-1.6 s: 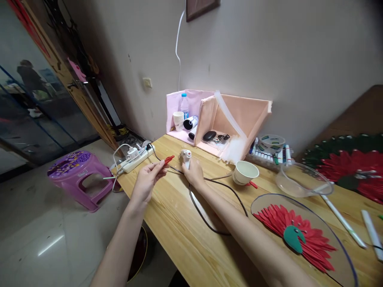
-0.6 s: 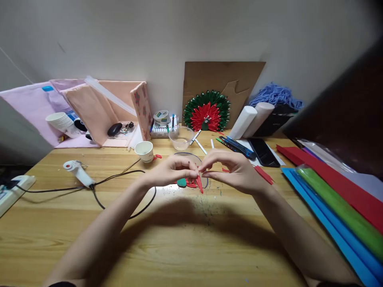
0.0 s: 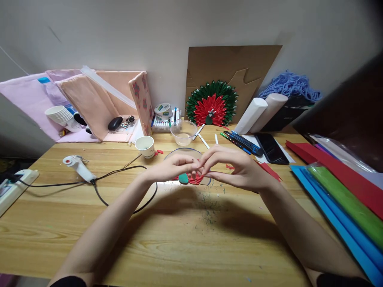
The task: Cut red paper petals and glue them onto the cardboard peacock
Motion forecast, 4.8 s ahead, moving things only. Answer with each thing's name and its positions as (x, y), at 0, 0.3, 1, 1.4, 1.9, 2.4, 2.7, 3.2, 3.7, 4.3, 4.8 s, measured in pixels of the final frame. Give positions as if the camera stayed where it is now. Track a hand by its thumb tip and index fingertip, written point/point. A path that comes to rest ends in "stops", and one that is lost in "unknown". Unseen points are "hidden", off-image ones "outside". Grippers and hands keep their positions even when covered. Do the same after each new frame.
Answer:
red paper petal: (199, 174) (209, 168) (217, 167) (218, 166) (215, 169) (214, 167) (213, 168) (209, 172) (201, 174) (199, 173) (198, 173)
left hand: (199, 166)/(200, 175) (184, 155)/(185, 161) (201, 172)/(201, 171) (203, 174)/(201, 173) (199, 173)/(200, 173) (202, 174)/(201, 174) (200, 173)/(200, 173) (198, 173)/(196, 175) (193, 172)/(191, 175) stops
right hand: (208, 176)/(202, 176) (217, 168)/(214, 168) (220, 168)/(220, 167) (220, 167)/(220, 167) (217, 169)/(217, 168) (217, 167)/(217, 166) (216, 169)/(215, 168) (211, 171)/(210, 170) (207, 174)/(204, 172) (204, 173)/(200, 172) (203, 173)/(200, 172)

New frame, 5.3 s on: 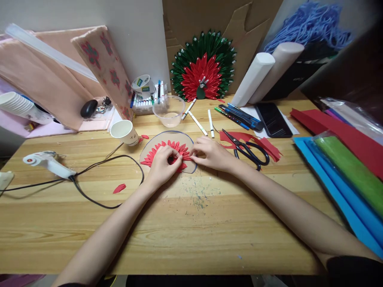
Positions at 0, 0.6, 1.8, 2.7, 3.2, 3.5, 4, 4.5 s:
left hand: (181, 156)/(179, 160) (180, 157)/(179, 161) (181, 157)/(179, 161) (183, 159)/(181, 163) (153, 157)/(154, 154) (143, 157)/(144, 154) (142, 152)/(144, 158) (148, 151)/(146, 156)
right hand: (193, 156)/(193, 158) (188, 157)/(190, 160) (187, 157)/(188, 159) (192, 156)/(194, 157) (188, 159)/(183, 162) (196, 161)/(194, 163) (197, 166)/(196, 167) (207, 159)/(205, 156)

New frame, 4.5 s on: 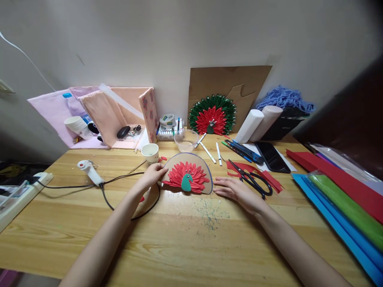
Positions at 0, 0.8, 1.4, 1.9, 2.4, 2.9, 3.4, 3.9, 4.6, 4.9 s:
semicircular cardboard peacock with red petals: (187, 175) (199, 163) (199, 163) (198, 163) (199, 163) (198, 162) (198, 162) (198, 168) (204, 173) (204, 173)
left hand: (171, 168)/(168, 173) (177, 172)/(176, 169) (173, 174)/(172, 171) (168, 174)/(171, 173) (169, 170)/(169, 171) (170, 168)/(170, 170) (165, 164)/(163, 161) (177, 175)/(174, 179) (184, 179)/(181, 180) (185, 179)/(182, 180)
right hand: (218, 181)/(217, 179) (222, 178)/(224, 184) (222, 178)/(225, 185) (222, 180)/(224, 185) (223, 179)/(223, 183) (222, 180)/(225, 186) (221, 179)/(223, 185) (224, 173)/(224, 178) (227, 174)/(222, 174) (227, 179)/(222, 175)

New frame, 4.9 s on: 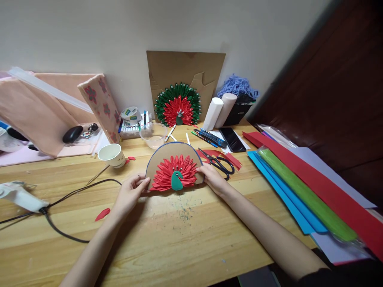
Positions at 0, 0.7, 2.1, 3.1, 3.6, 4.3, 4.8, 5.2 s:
right hand: (196, 169)/(191, 167) (193, 169)/(190, 165) (195, 173)/(193, 174) (197, 174)/(194, 175) (196, 170)/(194, 170) (195, 172)/(194, 174) stops

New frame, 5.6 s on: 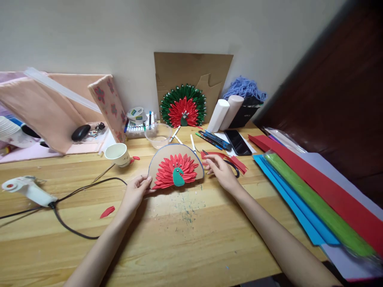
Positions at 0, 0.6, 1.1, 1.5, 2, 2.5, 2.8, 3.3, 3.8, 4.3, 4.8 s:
semicircular cardboard peacock with red petals: (176, 167) (173, 166) (172, 166) (172, 167) (172, 167) (169, 168) stops
black-handled scissors: (224, 164) (224, 164) (224, 164) (224, 164) (224, 164) (224, 164) (220, 166) (256, 147) (267, 147) (245, 152) (241, 153)
red paper scrap: (226, 160) (226, 160) (226, 160) (226, 160) (226, 160) (226, 160) (226, 160) (225, 154) (237, 148) (229, 140) (227, 144)
left hand: (157, 177)/(154, 180) (166, 162)/(169, 158) (175, 156)/(178, 156) (176, 156)/(176, 156) (176, 157)/(175, 158) (162, 147)/(161, 144) (193, 160)/(193, 163) (214, 155)/(213, 149) (221, 140)/(225, 144) (219, 137)/(225, 138) (220, 135)/(226, 135)
right hand: (206, 161)/(204, 159) (194, 172)/(199, 177) (195, 173)/(200, 180) (196, 174)/(200, 180) (195, 173)/(198, 180) (193, 169)/(193, 173) (223, 168)/(225, 165) (247, 157)/(250, 155) (246, 147)/(248, 153) (226, 162)/(231, 159) (220, 159)/(227, 157)

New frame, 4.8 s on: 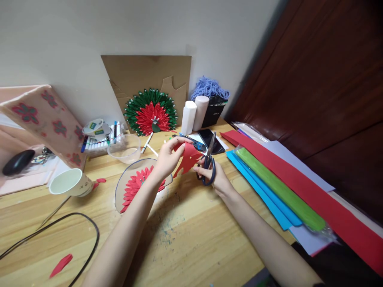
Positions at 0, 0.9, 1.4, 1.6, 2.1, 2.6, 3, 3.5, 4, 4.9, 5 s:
black-handled scissors: (208, 162) (217, 165) (216, 164) (202, 169) (193, 181) (198, 176) (196, 176) stops
red paper scrap: (189, 157) (194, 159) (191, 156) (180, 146) (177, 145) (184, 149) (182, 148) (175, 145) stops
left hand: (186, 145)/(192, 142) (196, 154)/(192, 159) (192, 150)/(192, 152) (182, 142)/(182, 144) (179, 140)/(181, 141) (185, 145)/(187, 147) (185, 144)/(185, 154) (180, 141)/(179, 148) (185, 144)/(182, 152) stops
right hand: (192, 169)/(199, 164) (200, 160)/(207, 162) (201, 160)/(205, 163) (208, 160)/(194, 171) (202, 169)/(184, 185) (212, 163)/(189, 179) (206, 170)/(190, 182) (195, 173)/(189, 184) (206, 171)/(189, 184) (201, 173)/(188, 185) (197, 175)/(189, 186)

